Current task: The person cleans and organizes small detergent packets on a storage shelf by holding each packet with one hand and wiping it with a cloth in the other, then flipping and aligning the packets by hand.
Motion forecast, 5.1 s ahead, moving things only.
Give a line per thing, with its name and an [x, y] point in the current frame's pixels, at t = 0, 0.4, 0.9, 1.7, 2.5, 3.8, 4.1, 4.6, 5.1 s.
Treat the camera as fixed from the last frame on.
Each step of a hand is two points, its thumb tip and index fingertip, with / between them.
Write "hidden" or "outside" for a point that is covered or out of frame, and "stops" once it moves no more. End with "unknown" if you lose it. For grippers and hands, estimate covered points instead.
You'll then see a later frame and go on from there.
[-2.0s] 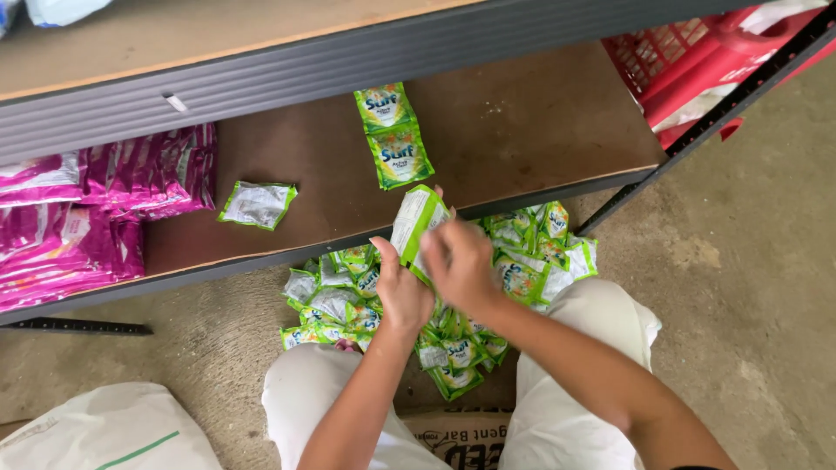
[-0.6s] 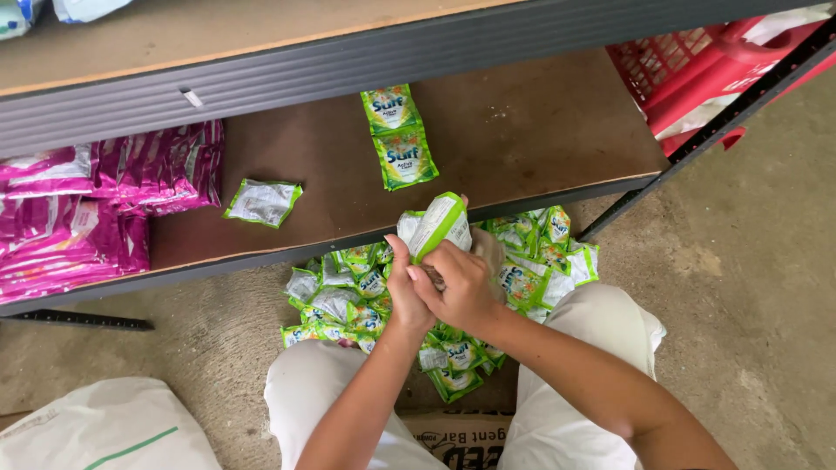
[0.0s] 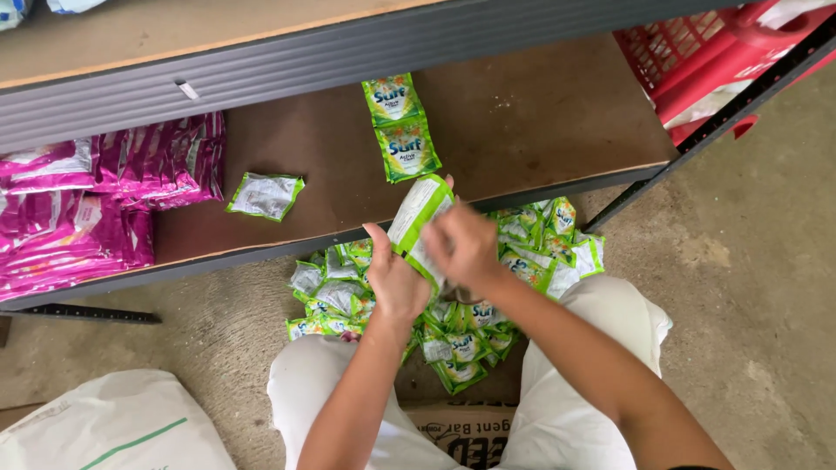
strip of green and white detergent sachets: [419, 226] [430, 217] [391, 214] [408, 222] [412, 237] [432, 236] [435, 245] [427, 241] [423, 240]
beige-brown wiping cloth: [462, 277] [486, 252] [429, 271] [462, 261] [471, 271] [459, 257] [468, 282] [460, 261] [458, 260]
left hand: [364, 222]/[434, 193] [378, 222]/[441, 195] [312, 212]/[393, 167] [349, 221]/[410, 184] [326, 212]/[410, 181] [392, 233]/[453, 188] [395, 231]/[451, 204] [375, 223]/[437, 194] [367, 221]/[433, 193]
right hand: [427, 224]/[441, 233] [417, 250]/[431, 248] [409, 269]/[427, 263] [411, 266]/[423, 267] [441, 223]/[431, 213] [473, 222]/[469, 232] [450, 183]/[462, 207] [459, 182]/[464, 204] [457, 178]/[461, 195]

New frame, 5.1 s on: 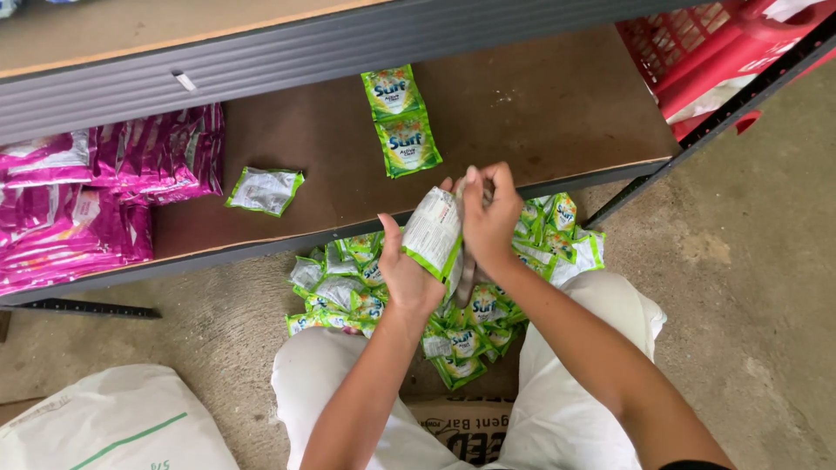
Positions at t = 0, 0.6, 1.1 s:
strip of green and white detergent sachets: [434, 234] [423, 224] [446, 218]
left hand: [378, 213]/[445, 186] [368, 213]/[439, 185] [426, 244]/[456, 234]
right hand: [470, 172]/[474, 189] [421, 241]/[435, 250] [449, 233]/[455, 236]

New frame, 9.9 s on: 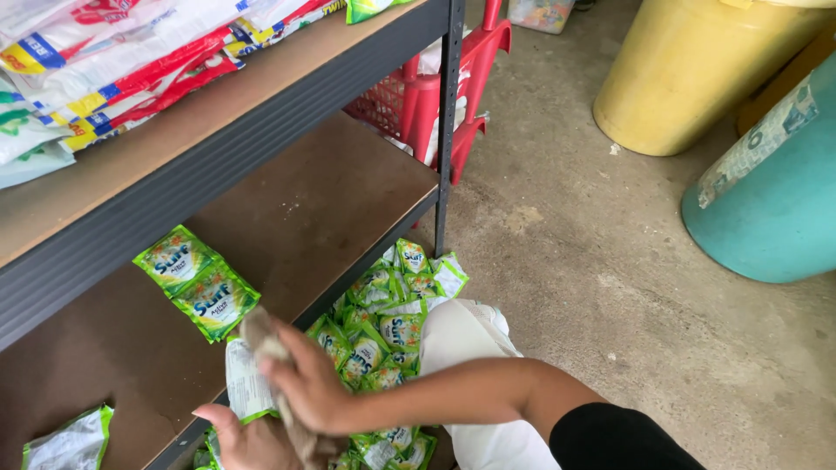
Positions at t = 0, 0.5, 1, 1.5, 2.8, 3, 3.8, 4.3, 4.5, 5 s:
strip of green and white detergent sachets: [248, 381] [240, 389] [226, 396] [259, 367] [257, 425] [254, 425] [290, 326] [277, 352] [295, 380] [254, 385]
beige-brown wiping cloth: [283, 385] [262, 369] [294, 400] [312, 377] [312, 428] [309, 427] [334, 315] [331, 333] [324, 301] [259, 369]
left hand: [191, 410]/[256, 354] [198, 409]/[248, 351] [173, 405]/[207, 343] [278, 391]/[266, 391] [549, 441]/[526, 400] [544, 439]/[515, 411] [308, 376]/[304, 360] [319, 377]/[314, 351] [278, 388]/[288, 358] [204, 431]/[251, 357]
right hand: [258, 361]/[250, 338] [260, 370]/[246, 342] [240, 393]/[235, 335] [254, 351]/[256, 320] [254, 423]/[266, 363] [253, 420]/[264, 363] [298, 304]/[290, 257] [286, 317]/[280, 273] [290, 299]/[293, 258] [263, 400]/[236, 350]

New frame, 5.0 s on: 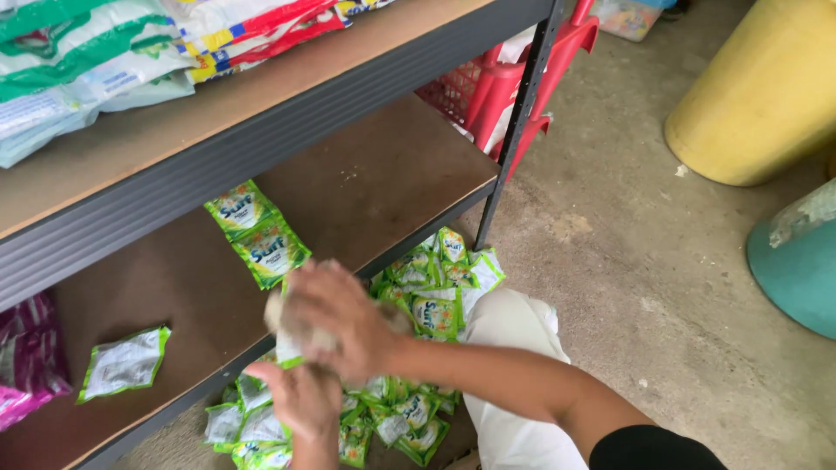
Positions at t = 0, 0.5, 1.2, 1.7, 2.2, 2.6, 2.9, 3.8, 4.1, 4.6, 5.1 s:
strip of green and white detergent sachets: [290, 339] [292, 340] [269, 328] [281, 317] [271, 324] [271, 330] [301, 333] [296, 351] [277, 346] [276, 343] [295, 324]
beige-brown wiping cloth: [303, 324] [280, 300] [304, 321] [311, 343] [300, 369] [313, 351] [345, 340] [324, 347] [313, 352] [310, 362] [324, 376]
left hand: [241, 373]/[289, 313] [229, 360]/[287, 301] [204, 355]/[275, 292] [243, 355]/[291, 304] [233, 366]/[279, 320] [241, 361]/[280, 320] [285, 363]/[304, 323] [272, 390]/[309, 331] [254, 386]/[292, 336] [247, 373]/[283, 317] [290, 350]/[309, 316]
right hand: [304, 353]/[284, 302] [290, 330]/[273, 295] [299, 334]/[301, 304] [301, 341]/[301, 321] [300, 363]/[299, 334] [299, 340]/[303, 318] [309, 293]/[315, 272] [304, 332]/[312, 290] [299, 338]/[297, 305] [291, 337]/[294, 306] [309, 345]/[301, 319]

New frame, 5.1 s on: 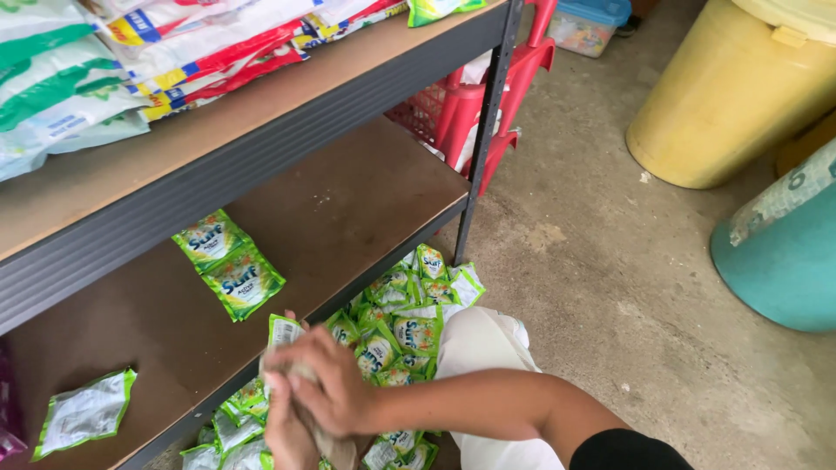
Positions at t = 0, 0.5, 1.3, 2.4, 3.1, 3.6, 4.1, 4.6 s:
strip of green and white detergent sachets: [280, 347] [273, 360] [270, 354] [279, 362] [293, 338] [291, 356] [281, 360] [297, 356]
beige-brown wiping cloth: [308, 398] [309, 393] [292, 356] [285, 335] [294, 366] [304, 343] [292, 348] [299, 341]
left hand: [275, 375]/[294, 339] [295, 362]/[300, 340] [260, 362]/[276, 334] [272, 375]/[292, 339] [280, 364]/[318, 324] [284, 363]/[316, 320] [289, 363]/[316, 327] [309, 359]/[332, 330]
right hand: [292, 368]/[284, 342] [310, 333]/[287, 336] [285, 333]/[281, 316] [293, 331]/[279, 300] [304, 375]/[292, 328] [322, 346]/[308, 309] [320, 356]/[304, 320] [317, 352]/[303, 316]

